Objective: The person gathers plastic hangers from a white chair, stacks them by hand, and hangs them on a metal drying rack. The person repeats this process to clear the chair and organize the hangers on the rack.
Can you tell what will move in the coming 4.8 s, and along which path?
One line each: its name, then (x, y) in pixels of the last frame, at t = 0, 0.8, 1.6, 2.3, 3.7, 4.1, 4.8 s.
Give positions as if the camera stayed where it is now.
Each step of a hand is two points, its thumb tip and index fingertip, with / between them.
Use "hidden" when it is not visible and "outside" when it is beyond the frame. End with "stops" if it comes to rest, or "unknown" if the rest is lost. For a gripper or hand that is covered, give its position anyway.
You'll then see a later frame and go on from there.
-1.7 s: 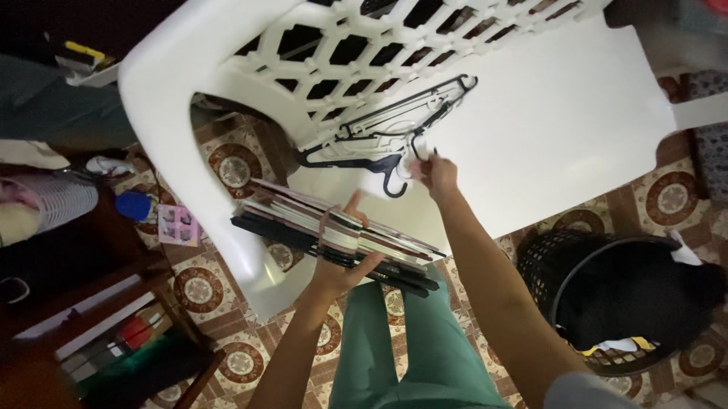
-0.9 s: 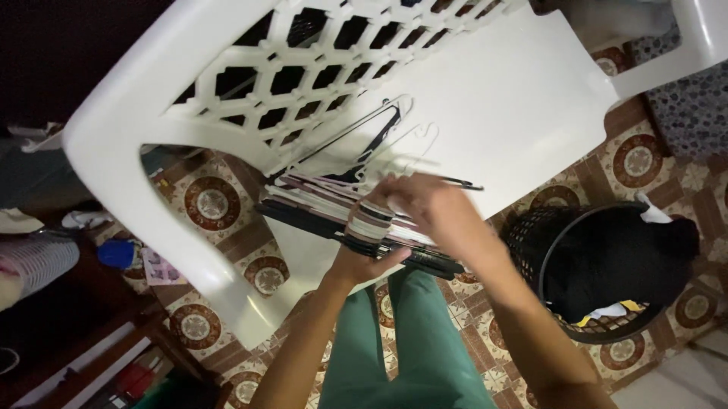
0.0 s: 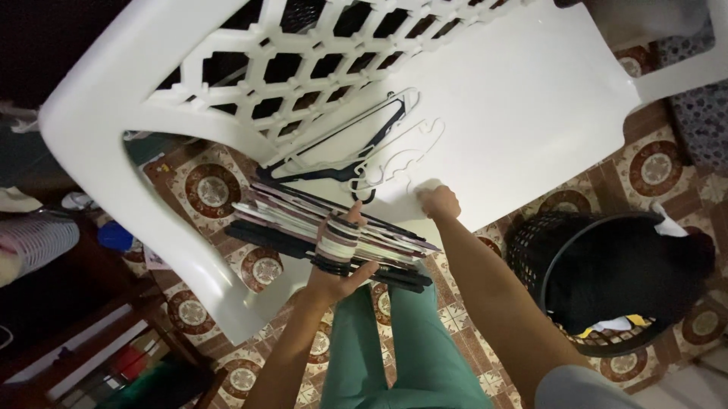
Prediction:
stack of plastic hangers: (333, 239) (370, 236) (320, 238) (302, 242) (303, 245) (281, 247) (344, 256)
thick black hanger: (344, 148) (344, 148) (344, 148) (344, 148) (344, 148) (346, 145) (481, 149)
left hand: (378, 265)/(357, 210) (413, 265)/(400, 213) (365, 265)/(327, 205) (350, 265)/(319, 211) (347, 279)/(325, 226) (328, 282)/(292, 226) (379, 306)/(381, 244)
right hand: (418, 190)/(426, 205) (443, 157)/(440, 154) (386, 165)/(393, 163) (401, 165)/(416, 163) (382, 179)/(390, 179) (370, 192)/(384, 196) (493, 173)/(481, 183)

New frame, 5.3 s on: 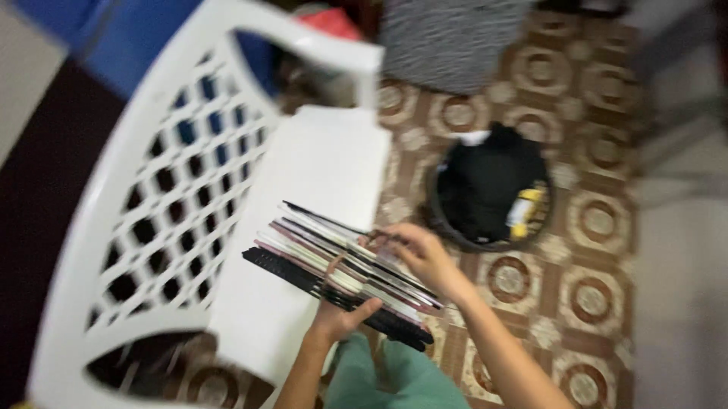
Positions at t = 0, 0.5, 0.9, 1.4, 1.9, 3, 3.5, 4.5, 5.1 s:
stack of plastic hangers: (339, 278) (584, 329) outside outside outside outside outside outside outside
thick black hanger: (364, 248) outside outside outside outside outside stops
left hand: (379, 305)/(354, 253) (610, 344)/(624, 306) outside outside outside outside outside outside outside
right hand: (393, 244)/(383, 231) (670, 300)/(643, 292) outside outside outside outside outside outside outside

